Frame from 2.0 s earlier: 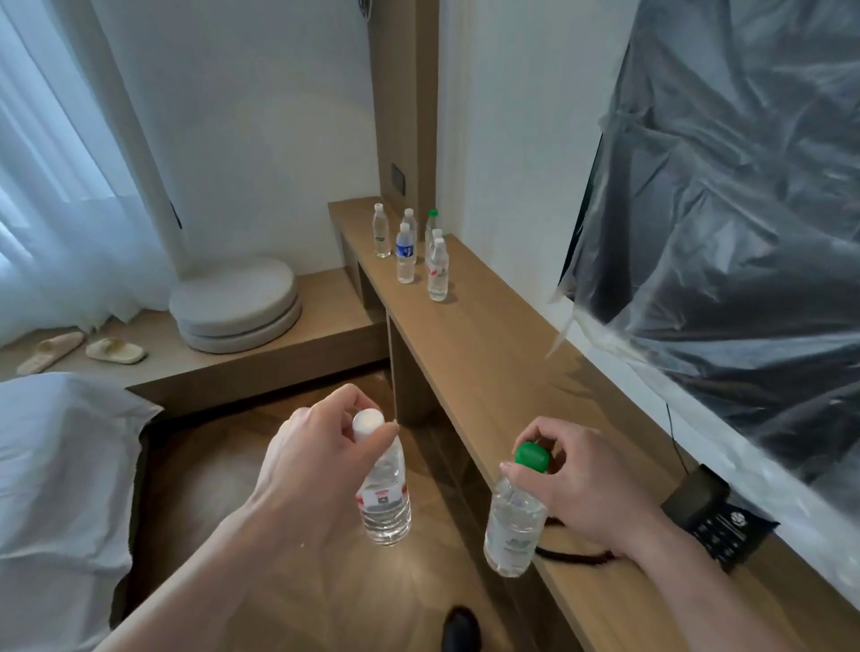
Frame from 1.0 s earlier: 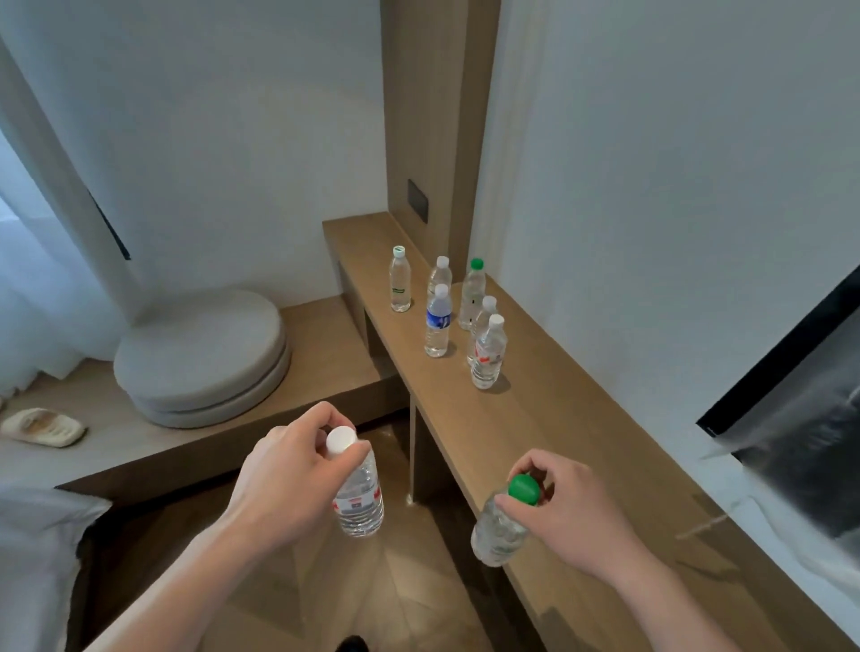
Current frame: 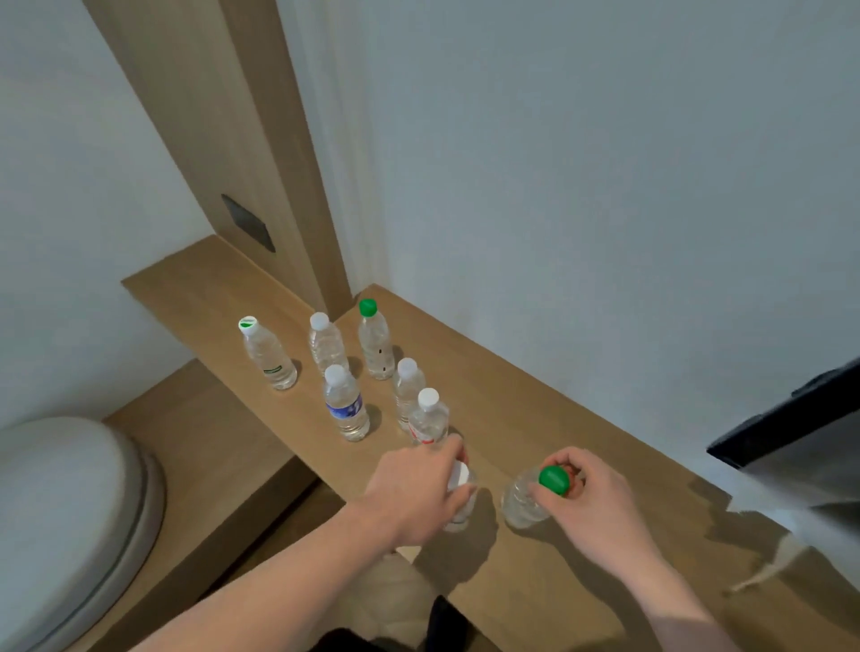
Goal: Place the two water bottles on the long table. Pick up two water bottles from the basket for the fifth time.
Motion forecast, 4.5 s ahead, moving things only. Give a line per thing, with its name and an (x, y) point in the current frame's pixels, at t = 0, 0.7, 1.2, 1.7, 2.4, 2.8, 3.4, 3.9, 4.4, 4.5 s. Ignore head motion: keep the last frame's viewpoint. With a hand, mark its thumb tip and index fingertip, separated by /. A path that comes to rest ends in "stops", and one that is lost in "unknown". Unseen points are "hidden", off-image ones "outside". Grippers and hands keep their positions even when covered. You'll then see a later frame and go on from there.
white-capped water bottle with red label: (461, 500) (479, 395) (480, 390) (473, 388) (473, 388) hidden hidden hidden hidden hidden
green-capped water bottle: (531, 497) (530, 465) (511, 441) (515, 438) (515, 438) (515, 438) hidden hidden hidden hidden
left hand: (475, 480)/(461, 459) (489, 366)/(487, 350) (490, 361)/(484, 343) (411, 443)/(424, 419) outside outside unknown
right hand: (529, 486)/(542, 480) (529, 437)/(542, 432) (511, 413)/(521, 402) (475, 487)/(520, 440) outside unknown

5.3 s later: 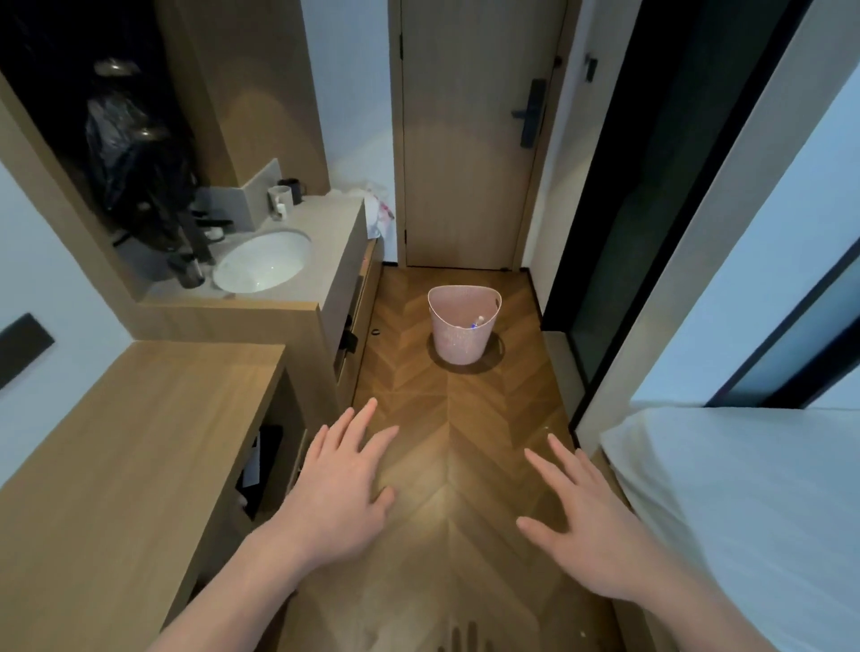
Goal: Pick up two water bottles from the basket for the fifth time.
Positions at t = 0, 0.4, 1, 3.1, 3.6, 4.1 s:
left hand: (403, 471)/(402, 409) (445, 349)/(439, 311) (449, 260)/(441, 234) (454, 296)/(451, 295) unknown
right hand: (514, 510)/(526, 437) (528, 369)/(537, 332) (506, 265)/(508, 246) unknown

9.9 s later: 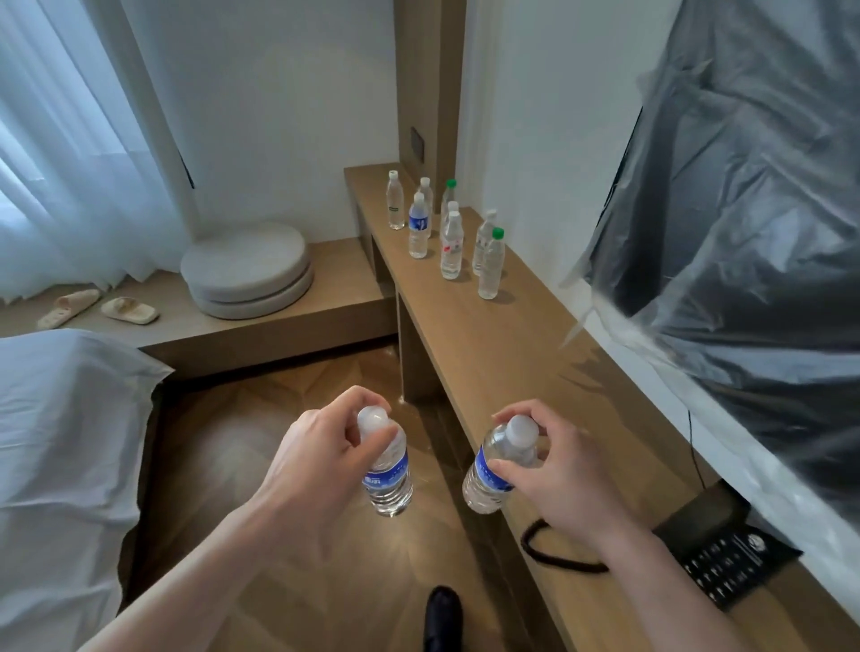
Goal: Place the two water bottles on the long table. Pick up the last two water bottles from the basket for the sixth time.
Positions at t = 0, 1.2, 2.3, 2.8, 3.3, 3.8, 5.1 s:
water bottle with blue label: (386, 468) (334, 236) (394, 204) (403, 208) (402, 209) (402, 209) hidden
water bottle with blue label: (496, 469) (409, 266) (428, 238) (423, 234) (423, 235) (423, 235) hidden
left hand: (391, 423)/(388, 415) (338, 204)/(337, 199) (399, 184)/(398, 181) (407, 187)/(408, 187) (401, 173)/(411, 171) (412, 214)/(426, 215) outside
right hand: (492, 470)/(498, 426) (399, 253)/(406, 231) (420, 222)/(425, 212) (413, 220)/(422, 208) (411, 206)/(434, 196) (416, 253)/(449, 246) outside

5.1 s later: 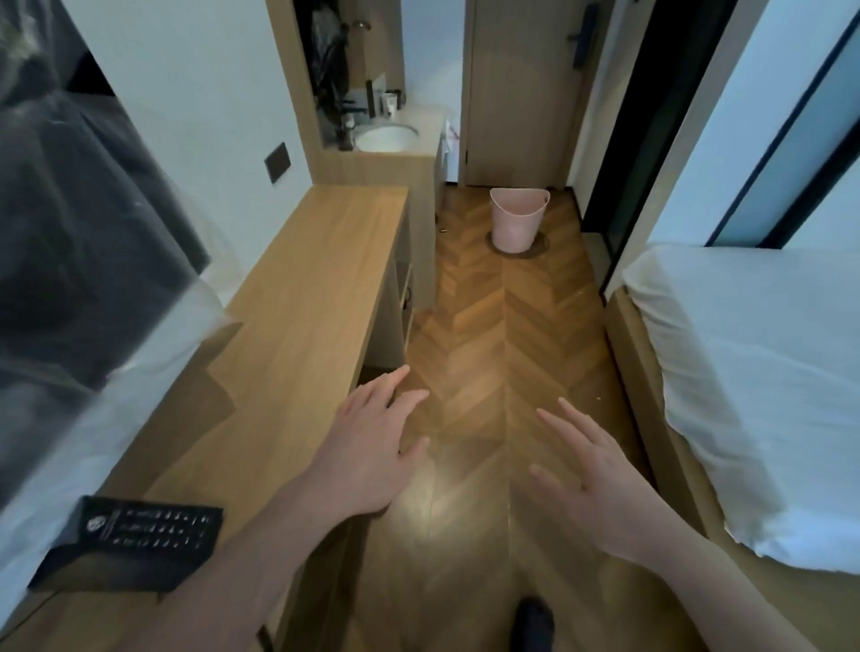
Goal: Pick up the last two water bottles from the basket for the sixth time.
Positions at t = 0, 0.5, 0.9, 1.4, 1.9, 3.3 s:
left hand: (431, 431)/(429, 382) (490, 295)/(479, 265) (482, 244)/(465, 217) (505, 181)/(493, 159) (532, 148)/(520, 128) (525, 114)/(519, 109)
right hand: (529, 469)/(537, 404) (573, 305)/(573, 272) (567, 242)/(564, 219) (566, 180)/(572, 169) (574, 152)/(578, 144) (556, 110)/(561, 112)

